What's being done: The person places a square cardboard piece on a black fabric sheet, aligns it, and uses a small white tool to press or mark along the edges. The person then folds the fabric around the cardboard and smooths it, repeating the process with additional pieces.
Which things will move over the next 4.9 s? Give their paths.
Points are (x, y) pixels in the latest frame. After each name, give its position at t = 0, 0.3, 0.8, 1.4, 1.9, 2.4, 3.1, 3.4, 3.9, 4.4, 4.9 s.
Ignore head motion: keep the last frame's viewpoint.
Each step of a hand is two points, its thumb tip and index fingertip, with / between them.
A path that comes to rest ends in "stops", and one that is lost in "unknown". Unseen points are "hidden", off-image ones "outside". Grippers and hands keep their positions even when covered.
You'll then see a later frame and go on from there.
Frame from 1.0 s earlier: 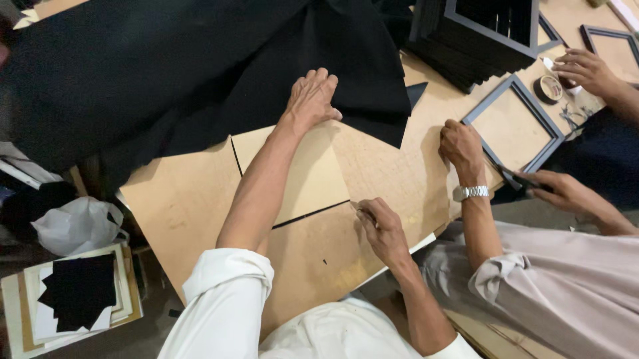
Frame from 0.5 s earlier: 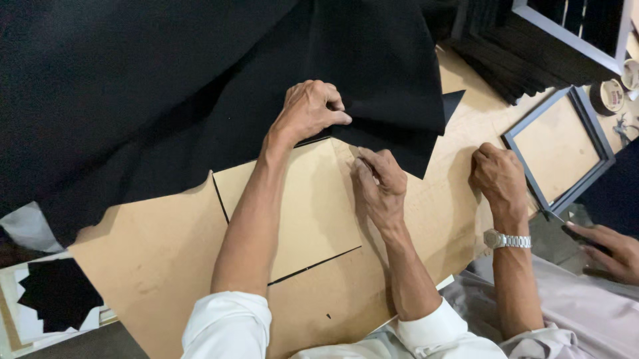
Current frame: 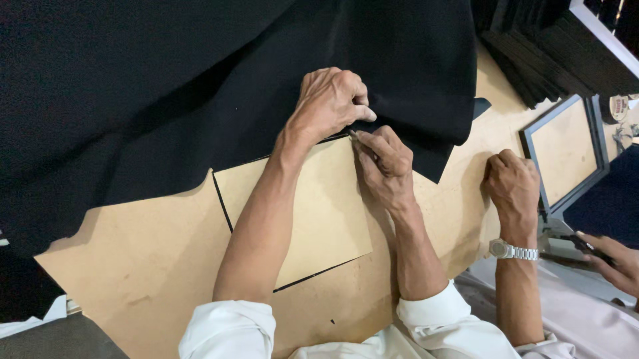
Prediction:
large black fabric sheet: (225, 90) (225, 87) (201, 59) outside (164, 19) (170, 22) (164, 17) (158, 53) stops
square cardboard piece: (298, 211) (298, 211) (298, 211) (298, 211) (298, 211) (298, 211) (298, 211) (298, 211) (298, 187) (325, 213) (324, 249)
small metal blade: (353, 134) (353, 137) (364, 216) (313, 276) (298, 294) (303, 278) (314, 285) (335, 275) (364, 239) (402, 235) (303, 318)
left hand: (372, 115)/(358, 107) (373, 108)/(358, 105) (377, 118)/(359, 95) (197, 99)/(167, 100) (207, 102)/(183, 99) (209, 90)/(195, 76) (201, 81)/(173, 68) (239, 244)/(216, 222) (283, 300)/(242, 264) (280, 302)/(258, 276) (242, 287)/(242, 287)
right hand: (359, 147)/(359, 134) (362, 152)/(357, 141) (368, 226)/(366, 224) (317, 286)/(315, 277) (302, 300)/(299, 296) (309, 286)/(308, 278) (318, 291)/(317, 289) (337, 284)/(338, 280) (358, 239)/(360, 231) (398, 241)/(400, 240) (315, 321)/(308, 313)

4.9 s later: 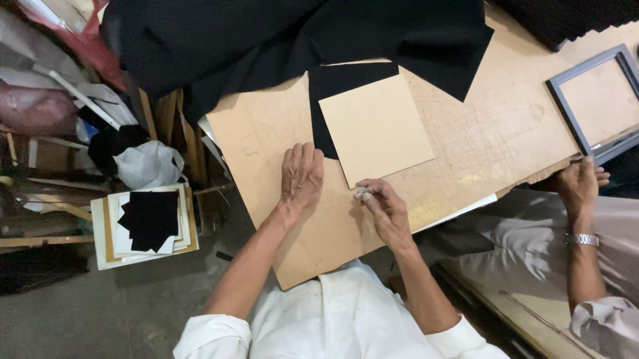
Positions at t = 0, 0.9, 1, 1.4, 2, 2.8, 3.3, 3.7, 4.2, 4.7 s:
large black fabric sheet: (280, 35) (239, 77) (244, 80) (246, 74) (254, 67) (262, 61) (258, 47) (258, 47) (264, 38) (268, 39)
square cardboard piece: (376, 130) (418, 169) stops
small metal blade: (359, 190) (406, 245) (414, 258) (348, 247) (330, 235) (330, 195) (343, 192) (345, 186) (394, 258) (421, 241)
small black fabric square: (334, 88) (368, 193) (370, 196) (365, 191) stops
left hand: (317, 162)/(317, 161) (369, 248)/(371, 241) (354, 243)/(359, 234) (261, 165)/(261, 166) (312, 149)/(331, 137) (243, 157)/(248, 152) (314, 159)/(368, 118) (297, 158)/(325, 125) (351, 139)/(355, 136) (386, 141)/(387, 135)
right hand: (368, 195)/(363, 186) (416, 249)/(420, 245) (410, 262)/(415, 259) (350, 254)/(349, 250) (327, 240)/(329, 238) (323, 201)/(326, 202) (336, 195)/(341, 198) (336, 191)/(344, 192) (388, 260)/(391, 263) (416, 244)/(418, 239)

